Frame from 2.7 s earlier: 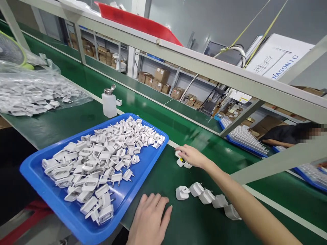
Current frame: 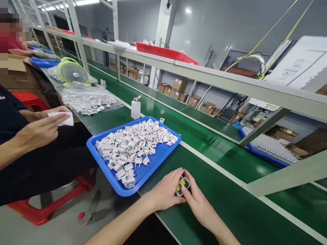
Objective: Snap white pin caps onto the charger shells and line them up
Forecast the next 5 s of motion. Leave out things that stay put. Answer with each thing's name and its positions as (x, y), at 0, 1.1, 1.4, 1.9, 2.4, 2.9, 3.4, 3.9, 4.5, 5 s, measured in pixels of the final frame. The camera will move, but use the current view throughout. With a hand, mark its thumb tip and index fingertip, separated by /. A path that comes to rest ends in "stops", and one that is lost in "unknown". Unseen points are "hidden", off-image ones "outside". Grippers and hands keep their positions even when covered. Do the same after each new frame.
white charger shell: (179, 190) (185, 190) (178, 189) (177, 196) (178, 195) (177, 200) (175, 204) (175, 205) (177, 203) (176, 202)
white pin cap: hidden (193, 182) (196, 179) (188, 188) (194, 183) (189, 195) (181, 199) (179, 201) (184, 197) (178, 199)
left hand: (185, 204)/(187, 173) (188, 187)/(190, 177) (181, 192)/(182, 181) (176, 197)/(179, 185) (182, 200)/(180, 183) (181, 204)/(179, 185) (182, 204)/(179, 183) (180, 204)/(182, 191) (182, 204)/(182, 192) (179, 204)/(182, 192)
right hand: (184, 185)/(185, 170) (195, 187)/(193, 182) (199, 179)/(196, 176) (192, 189)/(186, 183) (196, 183)/(189, 179) (192, 193)/(186, 188) (187, 197)/(184, 200) (185, 199)/(183, 201) (187, 196)/(187, 196) (182, 198)/(186, 205)

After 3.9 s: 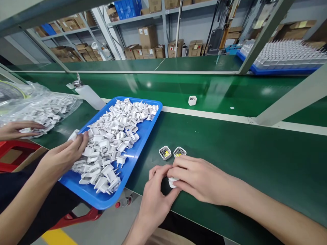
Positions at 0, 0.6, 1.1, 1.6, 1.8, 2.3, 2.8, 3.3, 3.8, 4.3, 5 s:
white charger shell: (173, 182) (176, 179) (173, 180) (174, 178) (230, 170) (303, 190) stops
white charger shell: (165, 152) (165, 152) (165, 152) (165, 152) (165, 152) (165, 152) (164, 152) (166, 170) (162, 172) (167, 177) (162, 181)
white charger shell: (192, 101) (192, 101) (192, 101) (192, 101) (192, 101) (189, 122) (185, 144) (188, 144) (191, 145) stops
white pin cap: (173, 181) (176, 176) (173, 178) (174, 177) (234, 171) hidden hidden hidden hidden (316, 191) (316, 191)
white pin cap: hidden hidden hidden hidden hidden hidden hidden hidden (130, 145) (165, 174) (161, 179)
left hand: (176, 183)/(174, 168) (178, 182)/(175, 169) (175, 183)/(175, 169) (177, 183)/(174, 165) (179, 183)/(175, 165) (173, 179)/(174, 168) (163, 163)/(162, 149) (161, 176)/(162, 167) (161, 177)/(160, 171) (174, 179)/(166, 169) (169, 179)/(162, 180)
right hand: (175, 180)/(175, 182) (176, 177)/(176, 178) (171, 181)/(180, 185) (174, 179)/(181, 182) (230, 172)/(238, 177) (230, 107)/(235, 101) (193, 151)/(184, 148) (127, 152)/(123, 145) (131, 151)/(132, 148) (166, 175)/(165, 175) (163, 178)/(161, 182)

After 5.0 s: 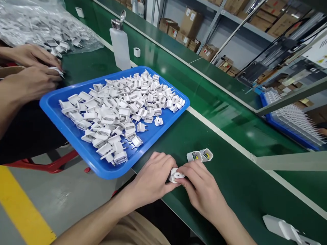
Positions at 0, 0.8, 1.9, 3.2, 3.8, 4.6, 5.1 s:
white charger shell: (175, 176) (245, 207) (237, 204) hidden hidden hidden hidden
white charger shell: (194, 157) (194, 157) (174, 165) (180, 174) (208, 176) (252, 200) (288, 219)
white charger shell: (206, 155) (206, 155) (206, 155) (206, 155) (206, 155) (172, 162) (171, 171)
white pin cap: (177, 175) (256, 211) hidden hidden hidden hidden hidden
white pin cap: hidden hidden (180, 164) (184, 177) (214, 178) (259, 202) (299, 224)
left hand: (180, 177)/(174, 175) (180, 181)/(181, 160) (169, 168)/(175, 162) (173, 167)/(175, 162) (178, 174)/(175, 157) (168, 170)/(172, 156) (175, 173)/(172, 167)
right hand: (181, 175)/(176, 178) (260, 203)/(268, 197) (219, 184)/(203, 183) (183, 168)/(178, 171) (215, 177)/(213, 179) (134, 129)/(137, 124) (176, 175)/(174, 172)

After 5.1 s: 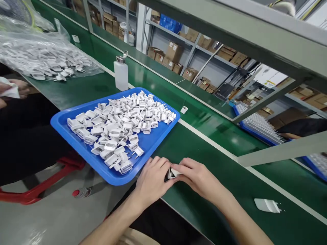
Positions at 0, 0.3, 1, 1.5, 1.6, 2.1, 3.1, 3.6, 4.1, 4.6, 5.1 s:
white charger shell: (171, 174) (169, 175) (169, 176) (172, 178) (172, 178) (173, 176) (176, 172) (237, 191) stops
white charger shell: (184, 110) (184, 110) (184, 110) (184, 110) (184, 110) (184, 110) (184, 110) (184, 110) (184, 110) (214, 112) (160, 157)
white pin cap: (175, 172) (174, 174) (172, 176) (175, 178) (175, 179) (184, 169) (178, 171) (244, 193) stops
left hand: (175, 175)/(172, 170) (173, 181)/(171, 173) (172, 177)/(170, 173) (172, 175)/(171, 172) (172, 175)/(171, 172) (174, 181)/(172, 173) (176, 182)/(173, 166) (175, 175)/(174, 163) (182, 170)/(181, 159) (183, 171)/(184, 162) (175, 166)/(174, 160)
right hand: (176, 175)/(174, 172) (177, 172)/(171, 171) (185, 175)/(178, 182) (180, 170)/(174, 180) (181, 171)/(174, 180) (183, 171)/(179, 166) (183, 169)/(184, 174) (236, 139)/(239, 140) (221, 131)/(219, 131) (201, 131)/(201, 127) (169, 150)/(158, 145)

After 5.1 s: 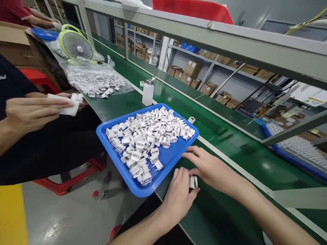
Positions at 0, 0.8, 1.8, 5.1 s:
white charger shell: (193, 182) (195, 189) (195, 191) hidden
white charger shell: (192, 120) (192, 120) (192, 120) (183, 163)
white charger shell: (142, 83) (142, 83) (142, 83) (208, 142)
white pin cap: hidden (202, 180) (198, 195) hidden
left hand: (195, 187)/(194, 180) (197, 196)/(197, 189) (200, 191)/(201, 184) (196, 186)/(204, 177)
right hand: (191, 169)/(180, 162) (204, 183)/(201, 177) (205, 186)/(203, 185) (206, 143)/(206, 142)

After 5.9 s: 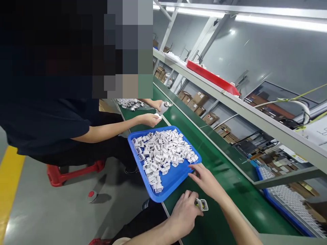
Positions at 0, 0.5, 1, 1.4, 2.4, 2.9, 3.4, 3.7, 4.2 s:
white charger shell: (198, 203) (197, 201) (197, 199) (201, 207) (199, 213) (202, 211) (202, 215) (204, 216) (203, 214)
white pin cap: hidden (188, 169) (200, 187) (213, 208) (207, 211) (206, 211) (226, 212) (223, 213) (213, 212)
right hand: (191, 173)/(188, 168) (185, 167)/(186, 170) unknown

